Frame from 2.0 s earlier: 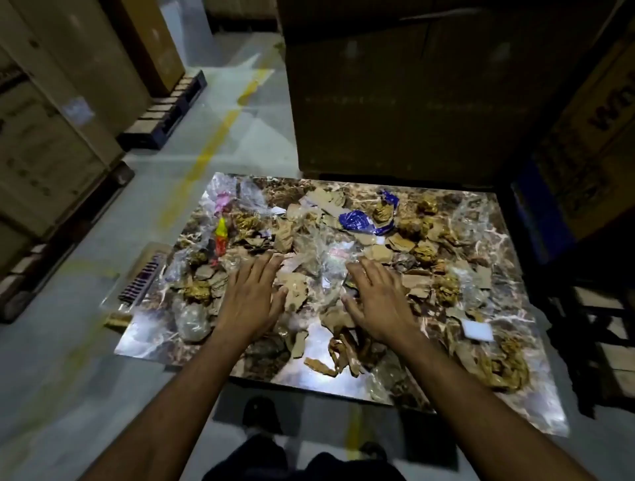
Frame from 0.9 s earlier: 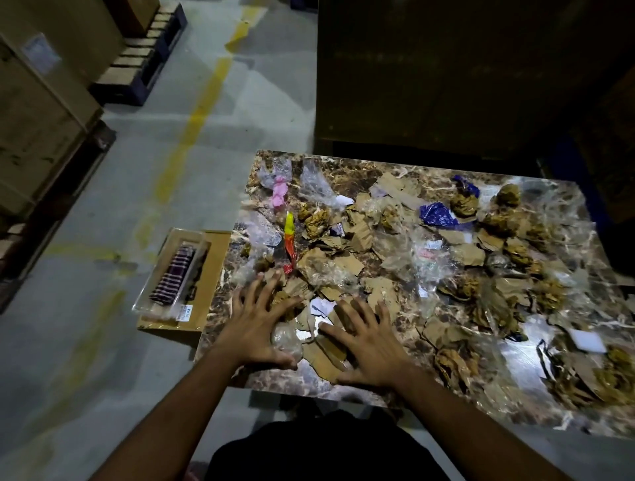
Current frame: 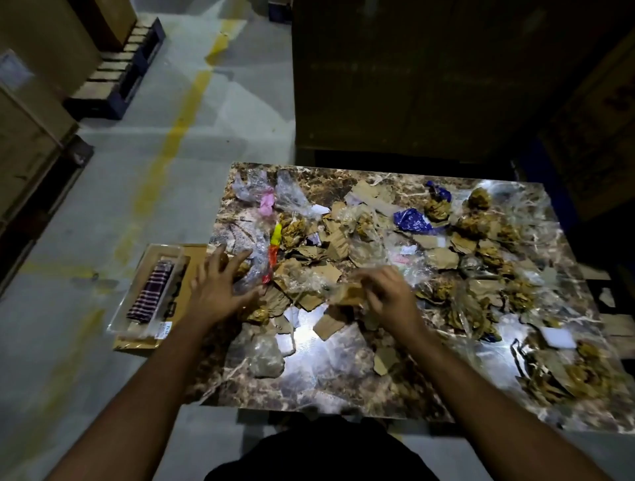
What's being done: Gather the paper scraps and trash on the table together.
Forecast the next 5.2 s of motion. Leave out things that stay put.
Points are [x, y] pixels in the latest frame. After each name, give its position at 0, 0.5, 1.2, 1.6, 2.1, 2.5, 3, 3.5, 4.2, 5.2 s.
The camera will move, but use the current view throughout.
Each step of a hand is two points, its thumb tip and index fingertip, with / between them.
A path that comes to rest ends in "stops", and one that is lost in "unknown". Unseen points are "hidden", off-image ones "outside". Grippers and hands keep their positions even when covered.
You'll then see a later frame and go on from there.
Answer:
crumpled brown tape ball: [479, 199] [479, 199] [479, 199] [479, 199] [479, 199] [472, 202] [463, 204] [417, 255] hidden hidden
small blue wrapper: [439, 191] [439, 191] [439, 191] [439, 191] [447, 195] [442, 189] [448, 202] [427, 218] [392, 247] [392, 247]
tangled brown tape bunch: [575, 373] [575, 373] [575, 373] [575, 373] [575, 373] [575, 373] [575, 373] [575, 373] [575, 373] [550, 361]
torn cardboard piece: [347, 294] [377, 307] [377, 307] hidden hidden hidden hidden hidden hidden hidden
left hand: [263, 290]/[248, 252] [269, 285]/[259, 273] [408, 259]/[412, 242] [451, 267]/[441, 244] [467, 223]/[472, 184] [467, 237]/[472, 186] [467, 211]/[466, 186] [417, 261]/[415, 244] [504, 269]/[505, 242] [536, 368]/[543, 346]
right hand: [367, 287]/[356, 273] [417, 257]/[423, 240] [413, 249]/[414, 224] [480, 234]/[475, 221] [502, 205]/[516, 180] [478, 210]/[479, 187] [470, 211]/[467, 188] [425, 265]/[423, 232] [575, 276]/[563, 265] [542, 374]/[548, 342]

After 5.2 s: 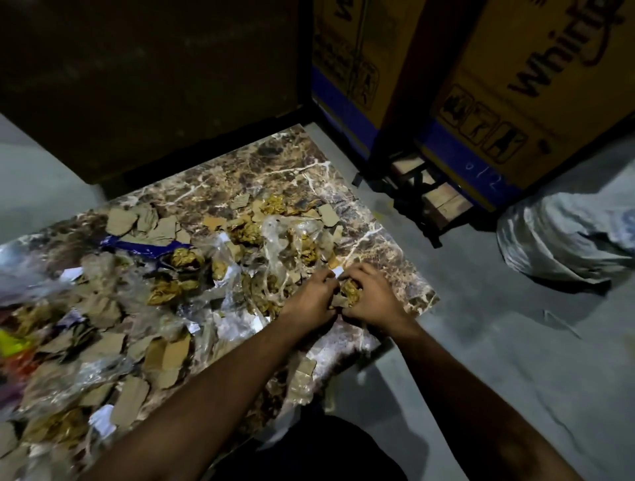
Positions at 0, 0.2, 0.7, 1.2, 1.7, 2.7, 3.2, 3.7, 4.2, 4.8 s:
white foam square: [337, 271] [309, 258] [160, 253] [185, 273] stops
tangled brown tape bunch: [349, 292] [325, 275] [177, 280] [198, 277] hidden hidden hidden hidden hidden hidden
bunch of cardboard and tape scraps: [263, 223] [263, 223] [263, 223] [263, 223] [290, 217] [233, 209] [170, 276] [182, 271] [193, 301] [193, 301]
left hand: [336, 309]/[336, 285] [310, 294]/[314, 260] [186, 312]/[159, 262] [204, 302]/[169, 236] [285, 222]/[278, 184] [226, 214]/[221, 203] [154, 296]/[149, 261] [158, 282]/[150, 251] [142, 294]/[138, 261] [198, 415]/[199, 385]
right hand: [341, 312]/[338, 279] [317, 296]/[311, 264] [166, 324]/[155, 250] [219, 266]/[202, 219] [286, 238]/[306, 200] [239, 224]/[231, 204] [163, 297]/[160, 263] [185, 260]/[181, 221] [212, 244]/[205, 222] [256, 394]/[289, 348]

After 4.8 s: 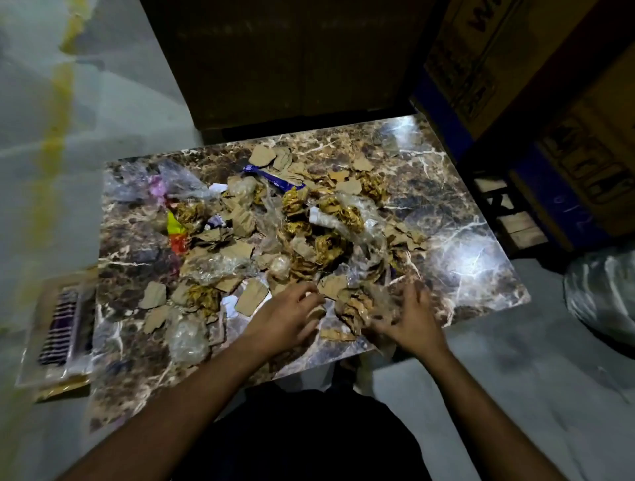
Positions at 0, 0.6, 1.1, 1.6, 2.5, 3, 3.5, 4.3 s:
red and yellow wrapper: [177, 234] [177, 234] [177, 234] [177, 234] [177, 234] [177, 234] [177, 234] [169, 210]
bunch of brown paper strips: [352, 309] [342, 299] [346, 263] [318, 202] hidden hidden hidden hidden
left hand: [320, 319]/[322, 298] [334, 321]/[335, 291] [340, 281]/[337, 252] [307, 224]/[313, 192] [256, 234]/[254, 206] [169, 256]/[157, 234] [129, 210]/[118, 175] [138, 203]/[128, 179]
right hand: [366, 321]/[395, 295] [343, 321]/[351, 283] [354, 272]/[361, 249] [335, 213]/[330, 188] [342, 190]/[337, 184] [235, 175]/[231, 167] [159, 233]/[144, 173] [161, 200]/[147, 183]

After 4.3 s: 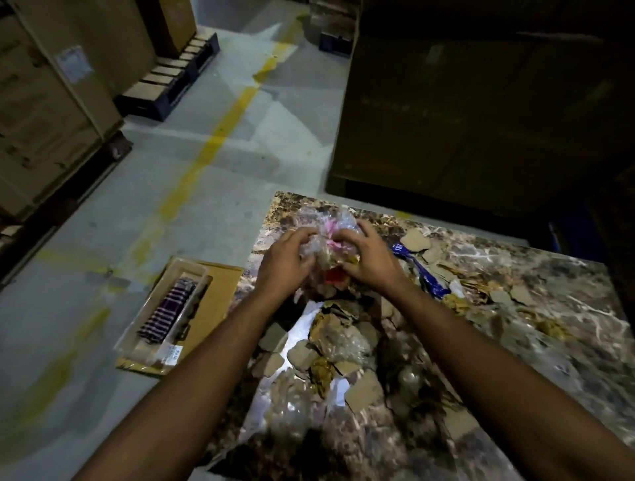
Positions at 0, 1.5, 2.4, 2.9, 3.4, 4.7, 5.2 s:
clear plastic with pink wrapper: [330, 234] [458, 306] [481, 297] stops
red and yellow wrapper: [334, 272] [453, 372] [441, 372] [435, 371] stops
clear plastic wad: [291, 407] [291, 407] [292, 410] [293, 411] [304, 405] [488, 337] hidden
crumpled yellow-brown tape wad: [320, 375] [320, 375] [320, 375] [312, 372] [317, 371] [520, 330] [480, 352]
crumpled clear plastic film: [342, 342] [342, 342] [394, 320] [388, 316] stops
left hand: [313, 255]/[317, 230] [456, 359]/[450, 308] [335, 419]/[307, 349] [319, 419]/[289, 330] [306, 400]/[301, 371] [488, 303]/[484, 289] [468, 319]/[458, 307]
right hand: [334, 260]/[331, 240] [493, 380]/[494, 311] [414, 351]/[413, 312] [311, 419]/[297, 335] [310, 397]/[306, 354] [506, 339]/[514, 316] [463, 360]/[486, 316]

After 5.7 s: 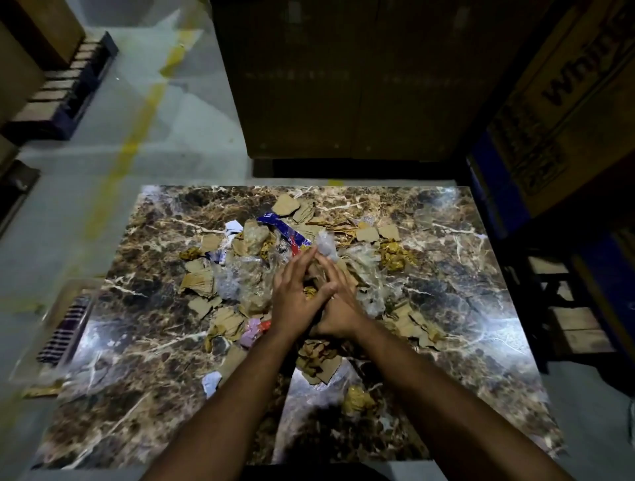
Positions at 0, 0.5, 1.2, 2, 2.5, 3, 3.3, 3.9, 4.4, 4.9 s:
white foam square: hidden hidden hidden hidden [358, 261] hidden hidden hidden [340, 245] [340, 245]
crumpled clear plastic film: [236, 280] [236, 280] [236, 280] [236, 280] [236, 280] [236, 280] [236, 280] [236, 280] [236, 280] [194, 272]
bunch of cardboard and tape scraps: [319, 357] [319, 357] [319, 357] [319, 357] [319, 357] [319, 357] [361, 346] [341, 336] [315, 345] [315, 345]
left hand: [334, 281]/[313, 244] [322, 288]/[325, 261] [319, 287]/[323, 267] [318, 285]/[314, 260] [325, 281]/[317, 256] [334, 292]/[327, 266] [329, 296]/[327, 266] [333, 291]/[327, 269] [308, 292]/[301, 263] [183, 261]/[187, 251]
right hand: [297, 327]/[305, 255] [365, 234]/[362, 217] [379, 222]/[369, 216] [324, 261]/[324, 246] [322, 253]/[339, 228] [452, 307]/[449, 293] [392, 285]/[398, 264] [365, 258]/[354, 253] [311, 280]/[312, 258] [311, 283]/[313, 263]

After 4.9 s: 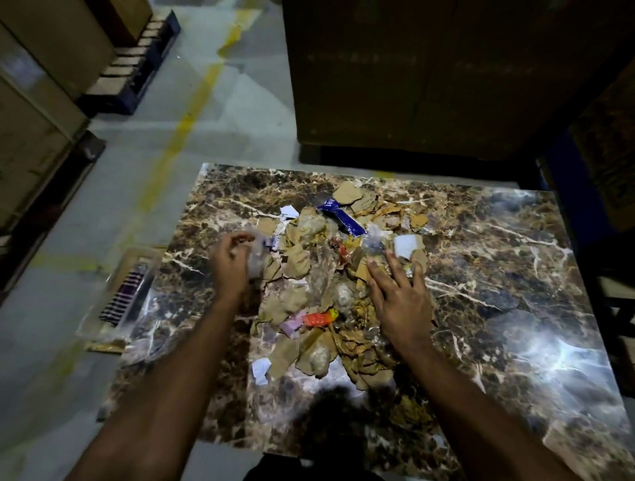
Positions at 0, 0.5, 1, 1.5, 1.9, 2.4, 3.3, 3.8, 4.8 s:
white foam square: [406, 246] [406, 246] [406, 246] [406, 246] [406, 246] [430, 260] [429, 252] stops
crumpled clear plastic film: [254, 256] [317, 253] [333, 284] [333, 284] [333, 284] hidden hidden hidden hidden
bunch of cardboard and tape scraps: [362, 347] [362, 347] [362, 347] [362, 347] [362, 347] [362, 347] [368, 326] [378, 324] [378, 324]
left hand: [243, 244]/[248, 234] [320, 267]/[314, 267] [277, 259]/[280, 247] [287, 344]/[257, 325] [280, 320]/[260, 297] [397, 289]/[392, 255] [385, 295]/[378, 268] [383, 298]/[377, 270] [376, 293]/[369, 266]
right hand: [372, 282]/[374, 261] [371, 280]/[373, 261] [375, 278]/[375, 257] [377, 279]/[376, 258] [380, 278]/[378, 258] [398, 288]/[409, 241] [410, 335]/[429, 319] [498, 328]/[493, 312] [349, 191]/[344, 199]

